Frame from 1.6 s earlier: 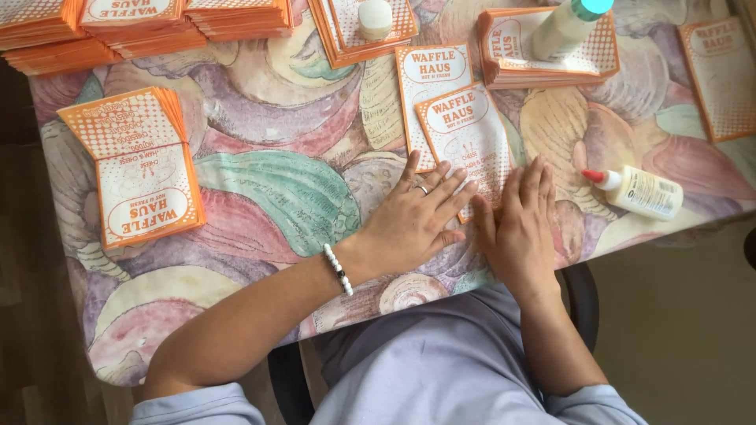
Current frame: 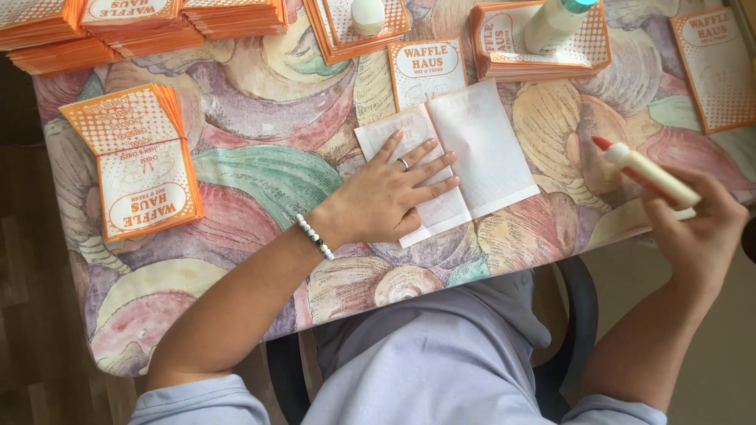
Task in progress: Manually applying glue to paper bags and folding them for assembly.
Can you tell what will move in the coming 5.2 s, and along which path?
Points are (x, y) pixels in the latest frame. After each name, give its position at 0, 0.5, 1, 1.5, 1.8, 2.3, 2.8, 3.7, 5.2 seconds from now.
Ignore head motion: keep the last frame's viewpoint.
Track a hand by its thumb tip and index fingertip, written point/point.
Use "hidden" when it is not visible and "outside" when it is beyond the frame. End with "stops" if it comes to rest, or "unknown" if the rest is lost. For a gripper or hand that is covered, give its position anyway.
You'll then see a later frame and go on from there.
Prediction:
white glue bottle with red nozzle: (650, 175) (720, 199) (684, 257) (486, 223) (486, 231) (519, 220) (531, 221) (534, 221) (638, 211)
white and orange Waffle Haus paper bag: (448, 162) (461, 158) (467, 153) (466, 152) (466, 151) (466, 151) (465, 151) (463, 149) (444, 156)
left hand: (423, 211)/(459, 181) (426, 208)/(466, 187) (420, 216)/(460, 199) (421, 228)/(461, 201) (422, 227)/(460, 202) (420, 225)/(461, 201) (418, 223)/(461, 200) (416, 221)/(460, 199) (429, 229)/(452, 206)
right hand: (657, 191)/(658, 165) outside/(735, 181) (671, 230)/(681, 215) (448, 232)/(474, 210) (452, 236)/(472, 217) (494, 205)/(510, 220) (505, 202)/(527, 217) (514, 197)/(531, 213) (650, 200)/(641, 204)

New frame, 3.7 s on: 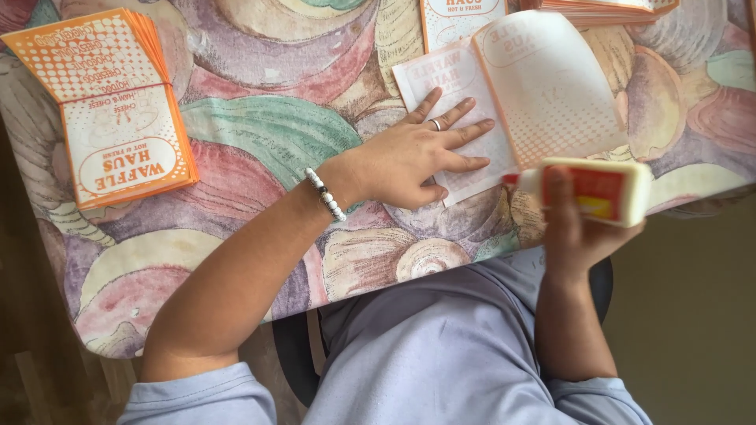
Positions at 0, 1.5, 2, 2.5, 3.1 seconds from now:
white glue bottle with red nozzle: (585, 191) (698, 182) (713, 196) (561, 233) (543, 231)
white and orange Waffle Haus paper bag: (499, 106) (476, 114) (480, 123) stops
left hand: (439, 189)/(490, 164) (455, 198)/(481, 172) (510, 154)/(525, 141) (467, 208)/(505, 182) (463, 243)/(494, 180)
right hand: (557, 163)/(575, 181) (715, 168)/(696, 173) (714, 188)/(709, 187) (534, 219)/(547, 215) (507, 215)/(523, 222)

